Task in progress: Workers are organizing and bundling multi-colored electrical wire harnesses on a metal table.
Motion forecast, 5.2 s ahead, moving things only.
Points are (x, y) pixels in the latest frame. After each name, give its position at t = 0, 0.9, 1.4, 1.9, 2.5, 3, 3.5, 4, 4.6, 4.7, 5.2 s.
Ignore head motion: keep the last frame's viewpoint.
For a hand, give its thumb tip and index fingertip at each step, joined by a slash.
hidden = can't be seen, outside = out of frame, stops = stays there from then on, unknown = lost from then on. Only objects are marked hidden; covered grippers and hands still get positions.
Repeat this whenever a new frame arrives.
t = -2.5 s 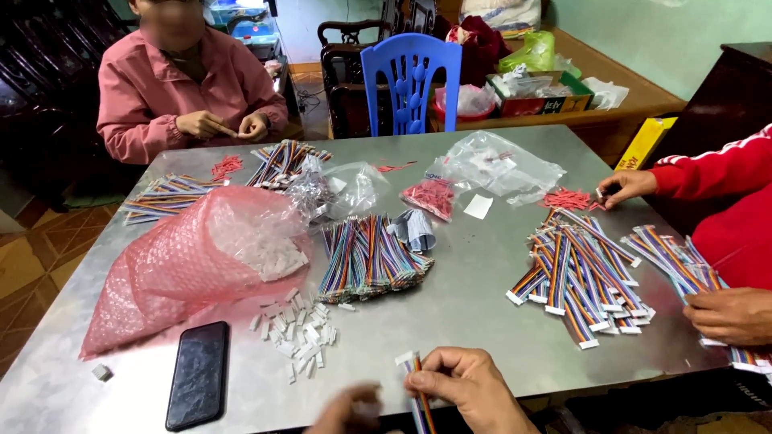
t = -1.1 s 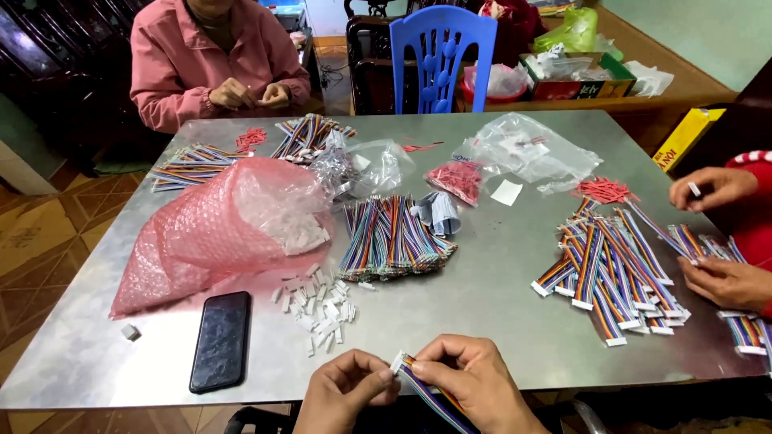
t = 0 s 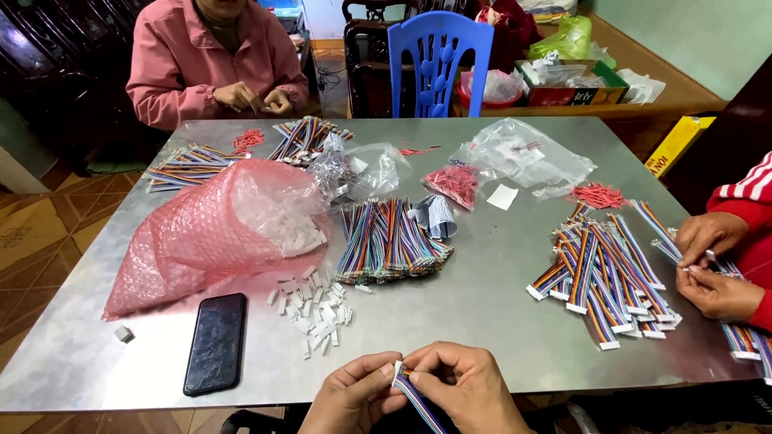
rainbow ribbon cable: (422, 404) (420, 399) (418, 389) (418, 389) (410, 385) (402, 379) (403, 363) (389, 374) (399, 384) (396, 386) (407, 365)
left hand: (393, 368)/(400, 359) (401, 378)/(401, 361) (399, 374)/(399, 359) (401, 374)/(401, 359) (397, 368)/(399, 356) (392, 362)/(395, 348) (362, 337)/(357, 320) (372, 351)/(370, 323) (385, 364)/(380, 331) (384, 365)/(380, 333) (366, 345)/(367, 325)
right hand: (406, 376)/(415, 387) (413, 375)/(420, 389) (414, 370)/(415, 380) (412, 370)/(411, 380) (405, 366)/(400, 375) (404, 383)/(412, 397) (419, 377)/(431, 398) (402, 384)/(405, 391) (403, 391)/(410, 400) (401, 394)/(409, 404) (416, 381)/(422, 387)

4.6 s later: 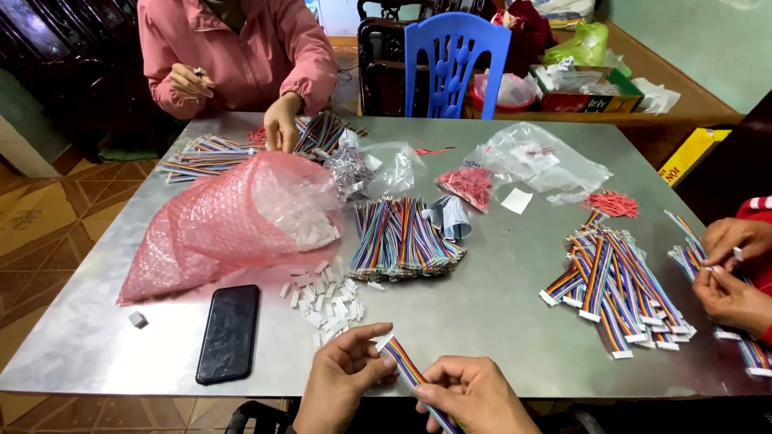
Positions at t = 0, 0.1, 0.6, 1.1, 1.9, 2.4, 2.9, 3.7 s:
rainbow ribbon cable: (416, 381) (413, 382) (423, 363) hidden hidden (515, 321) stops
rainbow ribbon cable: hidden hidden hidden hidden (426, 243) (460, 221) (456, 300) (421, 348)
left hand: (396, 361)/(392, 328) (396, 362)/(392, 329) (378, 341)/(378, 322) (388, 352)/(391, 337) (390, 353)/(394, 345) (393, 358)/(395, 349) (400, 360)/(404, 355) (417, 394)/(409, 403)
right hand: (414, 389)/(420, 398) (412, 392)/(420, 402) (425, 379)/(431, 386) (430, 271)/(427, 271) (437, 255)/(432, 246) (490, 237)/(488, 235) (451, 329)/(444, 333) (415, 389)/(420, 391)

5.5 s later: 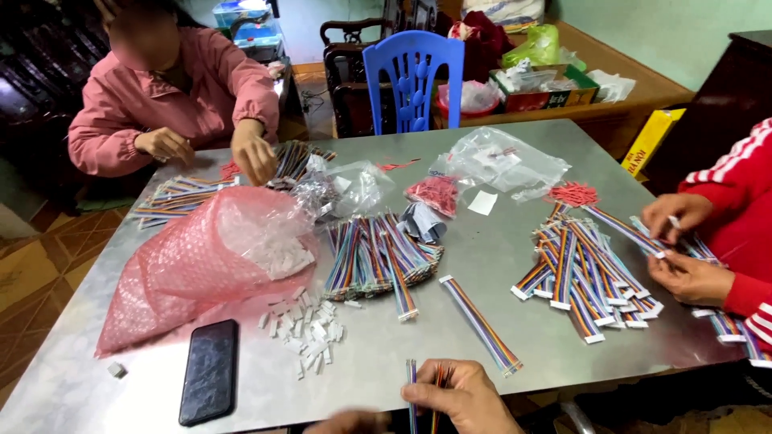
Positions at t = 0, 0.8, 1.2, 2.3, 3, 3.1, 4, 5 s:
rainbow ribbon cable: (422, 398) (411, 412) (433, 402) (408, 390) stops
left hand: (399, 419)/(394, 403) (388, 393)/(379, 412) (315, 371)/(288, 370) (382, 383)/(388, 366) (382, 384)/(392, 369) (383, 384)/(392, 370) (388, 399)/(395, 378) (392, 396)/(397, 378)
right hand: (401, 389)/(422, 399) (390, 407)/(404, 416) (404, 383)/(417, 397) (400, 397)/(414, 408) (401, 398)/(406, 407) (402, 399)/(402, 407) (402, 400)/(417, 418) (401, 397)/(403, 412)

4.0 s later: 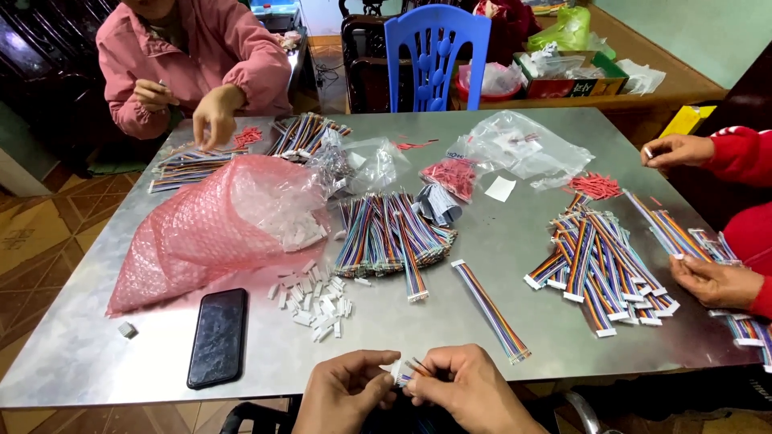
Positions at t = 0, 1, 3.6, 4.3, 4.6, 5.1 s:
rainbow ribbon cable: (417, 374) (412, 375) (407, 383) (403, 410) stops
white plastic connector housing: (397, 369) (398, 370) (392, 346) hidden hidden hidden
left hand: (392, 377)/(400, 358) (397, 375)/(402, 358) (407, 396)/(375, 348) (414, 382)/(401, 392) (414, 381)/(402, 390) (409, 383)/(404, 386)
right hand: (407, 379)/(422, 398) (405, 376)/(407, 391) (407, 370)/(425, 379) (401, 396)/(420, 404) stops

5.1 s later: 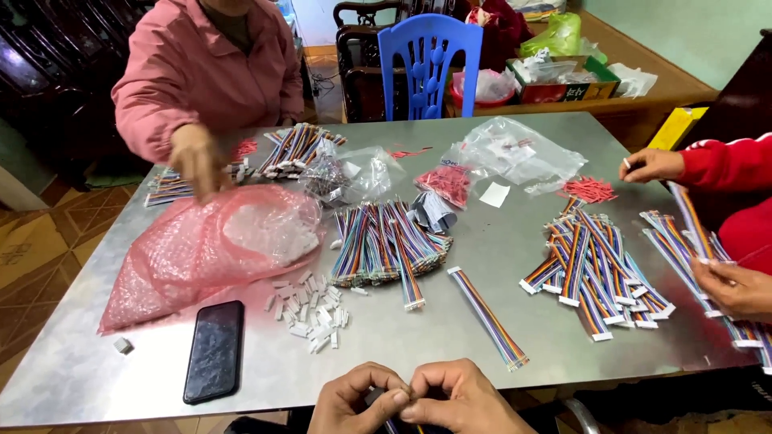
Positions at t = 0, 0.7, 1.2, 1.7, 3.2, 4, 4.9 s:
rainbow ribbon cable: (404, 422) (425, 413) (411, 409) (414, 407) (425, 414) (430, 414) (410, 394)
left hand: (407, 393)/(402, 397) (393, 389)/(397, 380) (384, 375)/(390, 360) (388, 373)/(393, 361) (396, 385)/(398, 367) (401, 388)/(401, 371) (397, 383)/(395, 369)
right hand: (399, 410)/(421, 415) (411, 382)/(414, 390) (405, 383)/(406, 391) (406, 384)/(407, 392) (408, 383)/(413, 394) (412, 383)/(421, 394) (411, 382)/(413, 387)

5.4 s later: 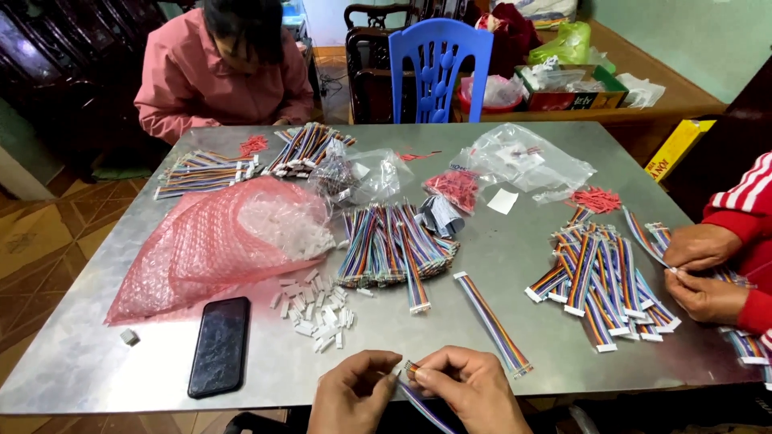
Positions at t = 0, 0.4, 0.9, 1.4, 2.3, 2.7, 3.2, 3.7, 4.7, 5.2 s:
rainbow ribbon cable: (426, 407) (418, 415) (421, 414) (420, 419) (421, 411) (423, 411) (426, 406) (424, 400) (416, 392) (412, 389)
white plastic connector housing: (398, 373) (401, 375) (405, 378) (389, 391) (400, 379) (402, 379) (409, 380) (403, 378) (402, 372) (391, 374)
left hand: (393, 376)/(403, 362) (407, 370)/(403, 378) (405, 380)/(406, 366) (392, 395)/(393, 381) (396, 378)/(403, 367) (397, 378)/(405, 367) (409, 382)/(409, 372) (404, 379)/(404, 369) (399, 376)/(401, 368) (391, 368)/(385, 353)
right hand: (417, 373)/(414, 376) (409, 381)/(407, 387) (418, 377)/(417, 382) (420, 372)/(420, 379) (415, 382)/(415, 391) (416, 380)/(416, 391) (425, 385)/(426, 397) (416, 380)/(414, 385) (410, 376)/(416, 389) (404, 391)/(413, 404)

